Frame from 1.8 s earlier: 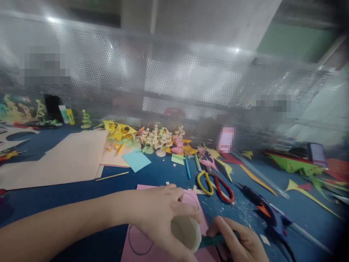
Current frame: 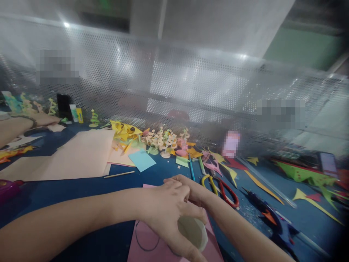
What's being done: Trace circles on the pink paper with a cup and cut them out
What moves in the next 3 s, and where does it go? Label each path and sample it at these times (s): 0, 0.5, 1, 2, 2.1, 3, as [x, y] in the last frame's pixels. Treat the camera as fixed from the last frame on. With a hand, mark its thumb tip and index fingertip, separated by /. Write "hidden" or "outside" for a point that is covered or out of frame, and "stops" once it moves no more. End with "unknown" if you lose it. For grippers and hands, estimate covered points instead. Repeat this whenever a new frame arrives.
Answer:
twine-wrapped paper cup: [193, 234] [192, 234] [192, 233] [192, 231] [191, 230] [222, 235]
teal marker pen: hidden hidden hidden hidden [223, 251] [247, 202]
left hand: outside/[206, 229] outside/[206, 228] outside/[206, 227] outside/[204, 226] outside/[202, 224] outside/[234, 229]
right hand: [166, 188]/[170, 194] [163, 182]/[171, 191] [176, 178]/[186, 193] unknown

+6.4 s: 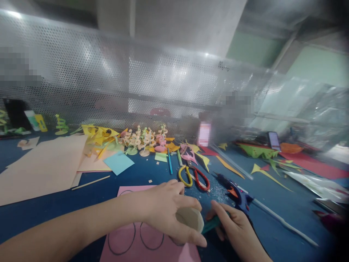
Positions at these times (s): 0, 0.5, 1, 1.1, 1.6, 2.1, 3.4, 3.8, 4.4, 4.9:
twine-wrapped paper cup: [189, 223] [188, 223] [186, 232] [185, 232] [185, 231] [188, 223] [187, 221] [147, 170] [125, 175] [119, 172]
teal marker pen: [212, 223] [211, 210] hidden hidden hidden hidden [224, 240] [210, 191] [162, 181] [160, 179]
pink paper sheet: [152, 239] [152, 239] [152, 239] [152, 239] [152, 239] [152, 239] [152, 239] [152, 239] [150, 232] [147, 230]
left hand: [211, 254]/[201, 213] [210, 253]/[201, 213] [206, 224]/[200, 217] [204, 217]/[200, 216] [208, 227]/[202, 217] [211, 255]/[201, 213] [204, 261]/[198, 211] [150, 155]/[154, 151] [130, 163]/[135, 158] [122, 160]/[128, 153]
right hand: [208, 201]/[208, 221] [212, 189]/[210, 204] [175, 174]/[182, 187] [171, 174]/[179, 187] [162, 180]/[172, 185] [165, 176]/[177, 185] [242, 224]/[228, 235] [204, 195]/[201, 186] [165, 194]/[158, 191] [164, 193]/[161, 189]

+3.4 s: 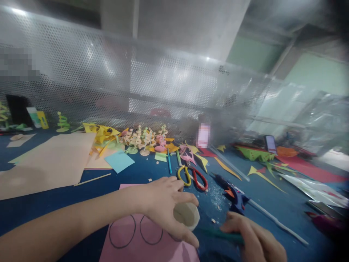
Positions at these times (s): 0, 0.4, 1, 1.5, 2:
twine-wrapped paper cup: [186, 217] [149, 168] [128, 172] [122, 169] [116, 158]
teal marker pen: [221, 235] [209, 190] [162, 180] [161, 178] [156, 155]
pink paper sheet: [151, 237] [151, 237] [150, 227] [148, 225] [143, 206]
left hand: [202, 253]/[197, 208] [153, 153]/[156, 150] [133, 161]/[137, 156] [125, 158]/[130, 151] [115, 145]/[122, 141]
right hand: [238, 220]/[225, 231] [203, 193]/[200, 185] [165, 192]/[158, 189] [164, 191]/[161, 187] [159, 166]/[156, 164]

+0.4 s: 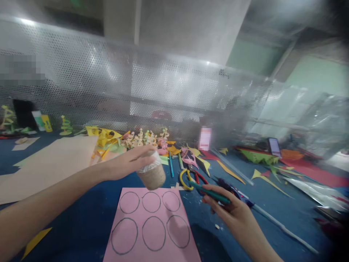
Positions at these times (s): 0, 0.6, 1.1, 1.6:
twine-wrapped paper cup: [151, 172] [130, 176] [124, 173] [118, 161]
teal marker pen: [212, 194] [164, 183] [163, 182] [158, 158]
pink paper sheet: [153, 237] [153, 233] [151, 230] [146, 211]
left hand: [155, 156]/[158, 153] [135, 164]/[139, 159] [127, 161]/[132, 154] [117, 149]/[125, 144]
right hand: [206, 197]/[202, 188] [167, 196]/[160, 193] [166, 195]/[163, 191] [161, 169]/[157, 167]

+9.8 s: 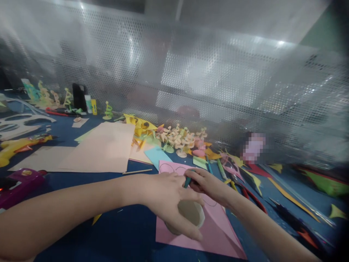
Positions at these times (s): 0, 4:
twine-wrapped paper cup: [189, 214] [221, 214]
left hand: [203, 243]/[206, 208] [240, 241]/[233, 207]

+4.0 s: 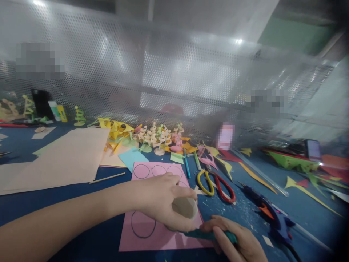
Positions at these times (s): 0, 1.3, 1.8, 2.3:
left hand: [195, 234]/[196, 199] [205, 224]/[197, 200] [205, 223]/[199, 202] [205, 226]/[199, 199]

